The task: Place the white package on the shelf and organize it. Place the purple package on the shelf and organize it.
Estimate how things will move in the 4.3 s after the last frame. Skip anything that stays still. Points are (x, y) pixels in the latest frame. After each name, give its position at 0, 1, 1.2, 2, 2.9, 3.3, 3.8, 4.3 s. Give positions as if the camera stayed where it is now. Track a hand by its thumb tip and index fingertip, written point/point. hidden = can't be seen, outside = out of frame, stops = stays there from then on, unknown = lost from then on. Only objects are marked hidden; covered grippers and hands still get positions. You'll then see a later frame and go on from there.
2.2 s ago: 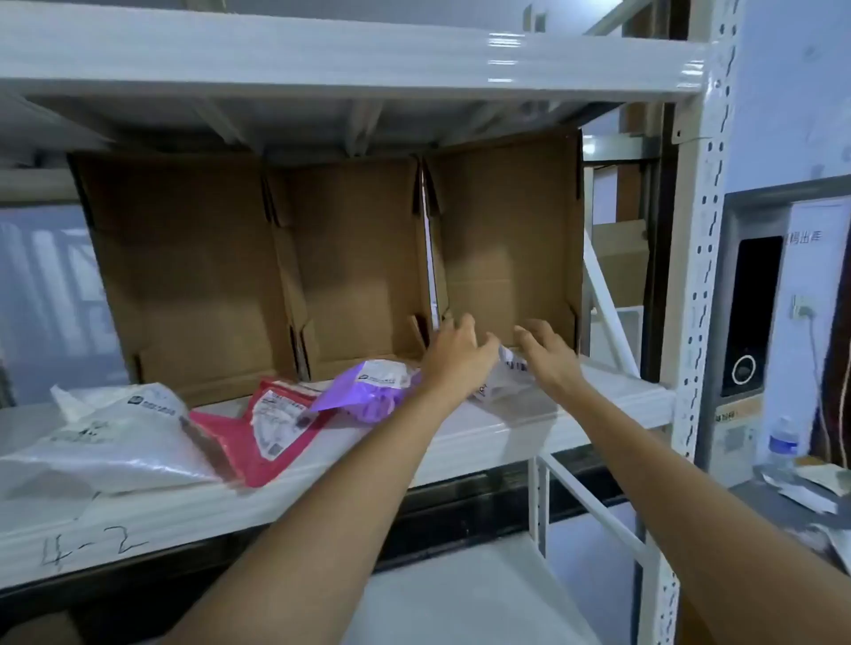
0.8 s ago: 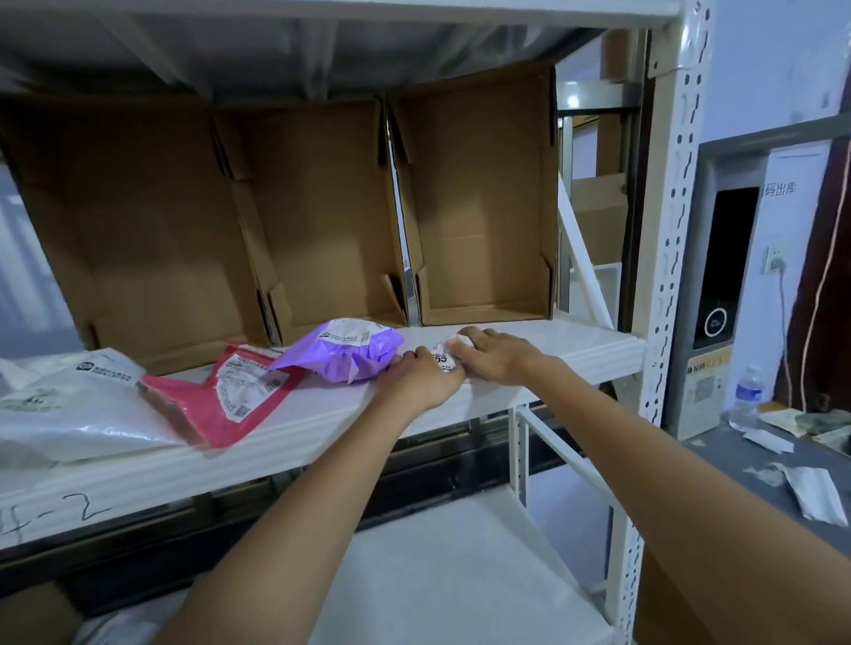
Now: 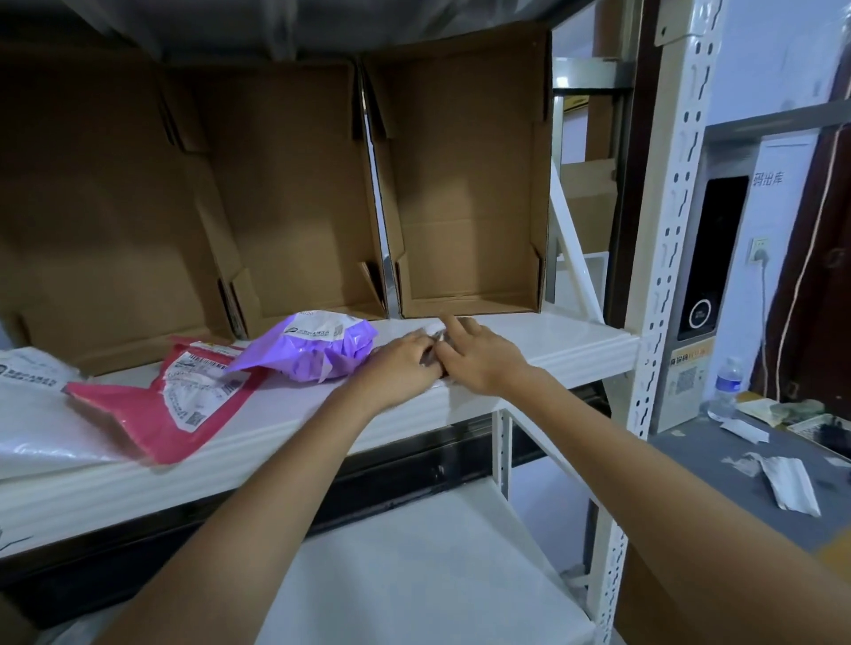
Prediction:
small white package labeled 5055: (433, 351) (445, 350) (458, 343) (455, 364) (446, 366) (441, 359) (402, 359) (402, 359)
purple package: (310, 346) (310, 346) (310, 346) (310, 346) (310, 346) (310, 346) (310, 346) (277, 365)
left hand: (441, 359)/(443, 345) (456, 364)/(418, 346) (498, 376)/(478, 344) (436, 339)/(440, 324) (452, 361)/(453, 337) (463, 392)/(440, 347) (243, 284)/(266, 283) (308, 373)/(306, 337)
right hand: (438, 340)/(441, 321) (474, 352)/(489, 367) (470, 320)/(463, 325) (447, 311)/(441, 318) (425, 327)/(427, 329) (436, 341)/(443, 330) (325, 280)/(338, 288) (306, 356)/(319, 338)

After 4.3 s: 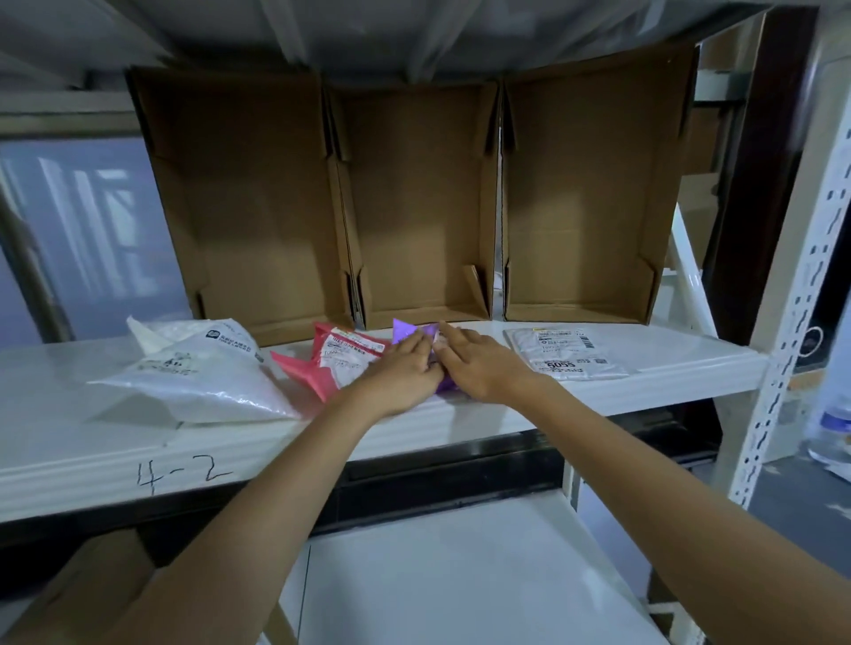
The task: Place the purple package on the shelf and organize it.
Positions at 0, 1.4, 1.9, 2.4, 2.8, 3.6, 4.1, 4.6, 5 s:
purple package: (425, 351) (451, 382) (443, 373) (442, 363) (438, 371) (436, 371) (447, 366) (446, 378) (447, 380)
left hand: (443, 361)/(434, 329) (460, 361)/(441, 341) (436, 344)/(432, 326) (445, 369)/(436, 329) (444, 350)/(421, 321) (439, 367)/(414, 330) (453, 409)/(442, 366) (445, 347)/(431, 331) (448, 345)/(433, 330)
right hand: (441, 346)/(444, 332) (429, 323)/(445, 322) (444, 324)/(452, 334) (429, 350)/(434, 337) (441, 325)/(442, 318) (442, 352)/(446, 320) (440, 391)/(438, 362) (443, 353)/(437, 332) (442, 354)/(437, 337)

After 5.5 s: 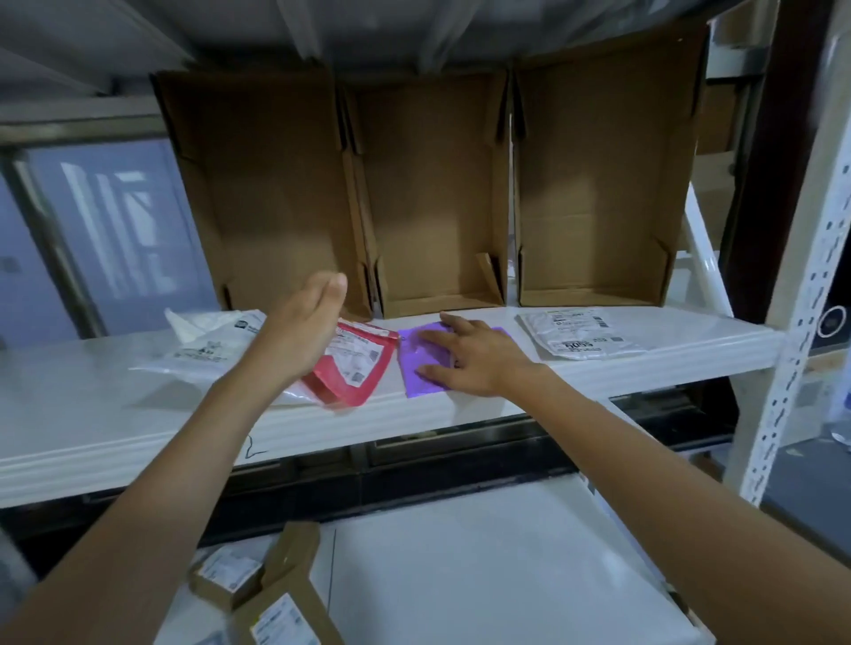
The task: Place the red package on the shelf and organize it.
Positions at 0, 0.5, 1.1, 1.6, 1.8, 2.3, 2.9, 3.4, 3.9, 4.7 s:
purple package: (445, 356) (501, 342) stops
red package: (351, 362) (351, 362) (345, 369) (358, 348) (358, 359) (364, 368) (348, 375) (357, 389) (360, 382) (363, 365)
large white bubble mailer: (213, 354) (238, 362) (188, 356) stops
left hand: (346, 271)/(349, 275) (258, 332)/(257, 319) (291, 310)/(302, 297) (355, 365)/(359, 368) (362, 376)/(367, 381) (375, 400)/(363, 374) (310, 311)/(317, 298) (346, 359)/(358, 339) (347, 353)/(355, 340) (349, 381)/(349, 369)
right hand: (418, 366)/(418, 330) (371, 329)/(390, 294) (343, 344)/(340, 310) (350, 341)/(351, 346) (338, 350)/(337, 365) (322, 353)/(345, 344) (363, 302)/(373, 297) (355, 351)/(361, 338) (354, 321)/(360, 301) (346, 349)/(372, 352)

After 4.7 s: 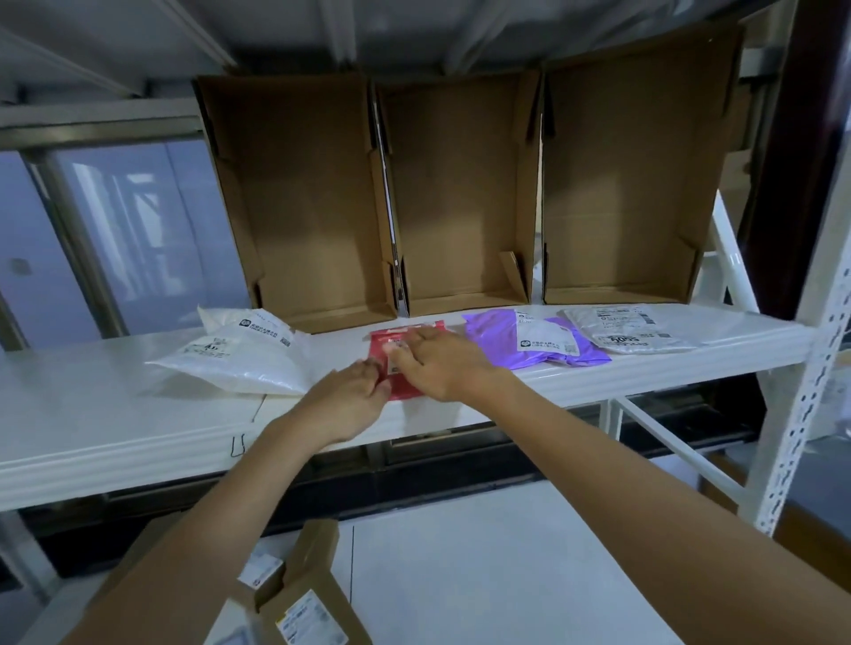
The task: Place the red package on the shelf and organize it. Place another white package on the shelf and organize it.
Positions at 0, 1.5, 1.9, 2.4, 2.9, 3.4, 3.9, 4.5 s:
large white bubble mailer: (237, 354) (278, 377) (289, 372) (285, 386) (266, 393) (288, 389) (294, 391) (294, 395)
left hand: (389, 377)/(385, 366) (226, 361)/(226, 366) (226, 368)/(235, 385) (223, 400)/(240, 413) (265, 347)/(290, 347) (281, 381)/(306, 345) (288, 385)/(301, 354) (289, 392)/(302, 359)
right hand: (387, 345)/(407, 349) (269, 299)/(266, 299) (252, 314)/(270, 329) (254, 323)/(269, 325) (286, 317)/(294, 333) (264, 343)/(294, 339) (268, 358)/(299, 352) (269, 362)/(300, 360)

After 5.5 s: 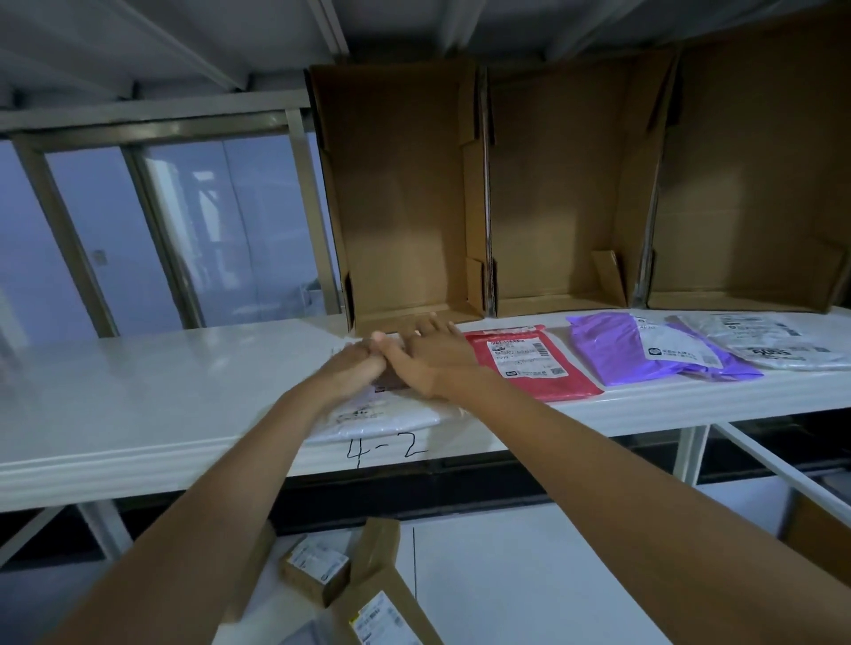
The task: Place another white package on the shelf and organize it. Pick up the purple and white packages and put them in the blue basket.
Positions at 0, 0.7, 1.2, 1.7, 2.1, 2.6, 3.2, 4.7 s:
large white bubble mailer: (386, 392) (392, 389) (380, 400) (393, 402) (396, 398) (393, 403) (396, 406) (393, 390)
left hand: (396, 354)/(402, 362) (385, 416)/(386, 372) (392, 366)/(386, 361) (398, 377)/(372, 350) (400, 381)/(390, 351) (391, 373)/(385, 348) (404, 379)/(398, 366) (601, 357)/(569, 339)
right hand: (377, 335)/(400, 331) (359, 405)/(384, 372) (381, 336)/(397, 357) (389, 361)/(422, 348) (368, 364)/(388, 356) (382, 352)/(406, 378) (398, 352)/(412, 344) (665, 305)/(677, 275)

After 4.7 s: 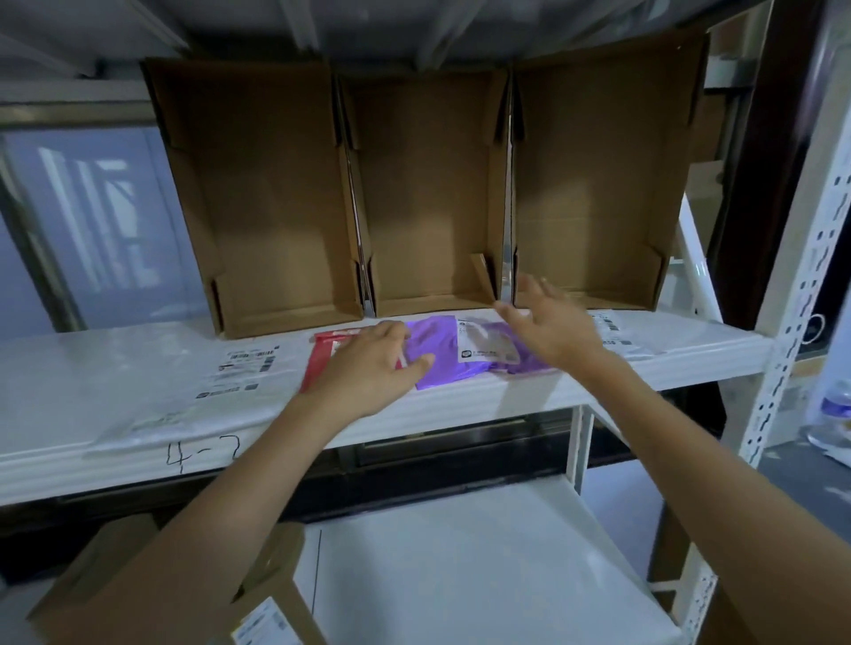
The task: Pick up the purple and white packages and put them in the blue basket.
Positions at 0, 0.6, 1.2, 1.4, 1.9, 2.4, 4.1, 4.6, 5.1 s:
small white package labeled 5055: (612, 335) (576, 344) (457, 327) (466, 331) (460, 338) (475, 323) outside outside outside
purple package: (465, 348) (465, 348) (443, 361) (454, 355) (441, 352) (429, 331) outside outside outside
left hand: (427, 355)/(411, 338) (480, 382)/(476, 339) (420, 320)/(422, 326) (439, 318)/(416, 338) (466, 338)/(442, 326) (457, 319)/(453, 307) outside unknown
right hand: (492, 306)/(513, 277) (570, 377)/(572, 342) (433, 353)/(435, 321) (456, 300)/(465, 290) (473, 316)/(496, 328) (486, 303)/(494, 307) outside outside outside

